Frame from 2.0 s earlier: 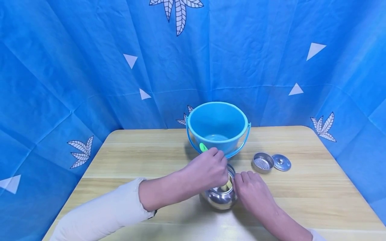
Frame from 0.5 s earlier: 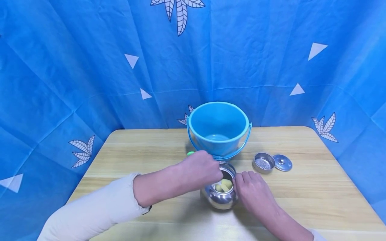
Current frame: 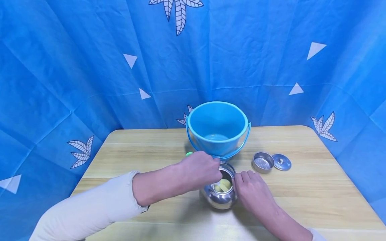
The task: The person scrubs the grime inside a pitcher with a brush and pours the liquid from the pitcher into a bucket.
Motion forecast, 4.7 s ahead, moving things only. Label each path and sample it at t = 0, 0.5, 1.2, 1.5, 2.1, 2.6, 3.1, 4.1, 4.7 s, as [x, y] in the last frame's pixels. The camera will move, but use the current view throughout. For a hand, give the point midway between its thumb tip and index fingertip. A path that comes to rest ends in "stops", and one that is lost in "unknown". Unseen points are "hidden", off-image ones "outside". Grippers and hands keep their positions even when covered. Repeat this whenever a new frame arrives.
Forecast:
green-handled yellow sponge brush: [210, 173] [209, 173] [206, 171] [209, 171] [220, 172] [218, 170] [216, 168] [222, 172] [215, 163]
left hand: [206, 175] [207, 173] [201, 171] [203, 171] [210, 165] [212, 168] [214, 167] [218, 172] [210, 161]

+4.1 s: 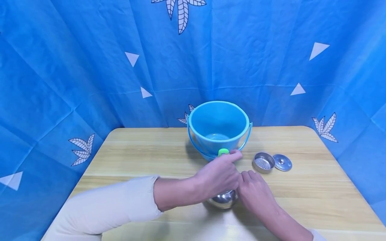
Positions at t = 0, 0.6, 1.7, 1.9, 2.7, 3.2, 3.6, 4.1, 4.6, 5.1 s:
green-handled yellow sponge brush: [223, 172] [216, 163] [201, 166] [199, 165] [191, 163] [185, 160] [180, 160] [175, 161] [170, 160] [161, 159]
left hand: [219, 171] [212, 160] [193, 163] [191, 162] [186, 160] [182, 160] [176, 160] [169, 162] [164, 161] [155, 160]

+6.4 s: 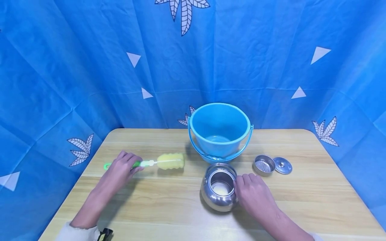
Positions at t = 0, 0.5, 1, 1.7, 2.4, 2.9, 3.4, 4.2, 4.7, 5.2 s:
green-handled yellow sponge brush: [144, 163] [143, 167] [144, 171] stops
left hand: [139, 165] [138, 168] [139, 173] [142, 174] [160, 172] [181, 176] [199, 180] [205, 182] [203, 181] [203, 185]

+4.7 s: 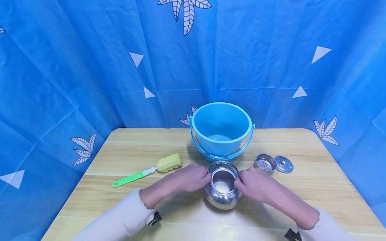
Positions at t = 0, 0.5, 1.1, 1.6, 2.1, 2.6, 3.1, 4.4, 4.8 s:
round stainless steel pitcher: [223, 187] [223, 187] [223, 189] [223, 190] [226, 189] [229, 180] [232, 167] [228, 115] [225, 105]
left hand: [205, 180] [205, 183] [204, 186] [205, 187] [205, 187] [205, 178] [207, 165] [201, 116] [204, 111]
right hand: [238, 184] [238, 184] [238, 185] [239, 185] [244, 185] [248, 176] [253, 162] [249, 118] [241, 114]

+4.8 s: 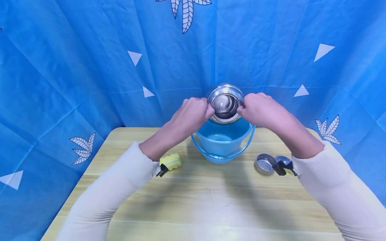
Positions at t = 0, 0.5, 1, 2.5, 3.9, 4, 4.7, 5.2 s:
round stainless steel pitcher: [226, 104] [223, 101] [220, 101] [215, 106] stops
left hand: [203, 111] [204, 108] [202, 113] [197, 115] stops
right hand: [241, 114] [236, 114] [235, 114] [227, 122] [226, 121] [226, 120] [229, 119] [225, 122]

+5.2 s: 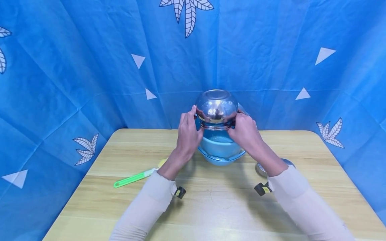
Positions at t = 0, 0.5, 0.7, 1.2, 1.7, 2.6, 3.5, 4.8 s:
round stainless steel pitcher: [217, 109] [217, 109] [217, 108] [216, 107] [215, 107] [215, 110] [215, 113] [219, 120]
left hand: [197, 116] [199, 117] [198, 116] [196, 114] [197, 115] [198, 116] [198, 120] [202, 133]
right hand: [227, 124] [230, 125] [230, 125] [228, 122] [229, 124] [231, 124] [232, 128] [237, 135]

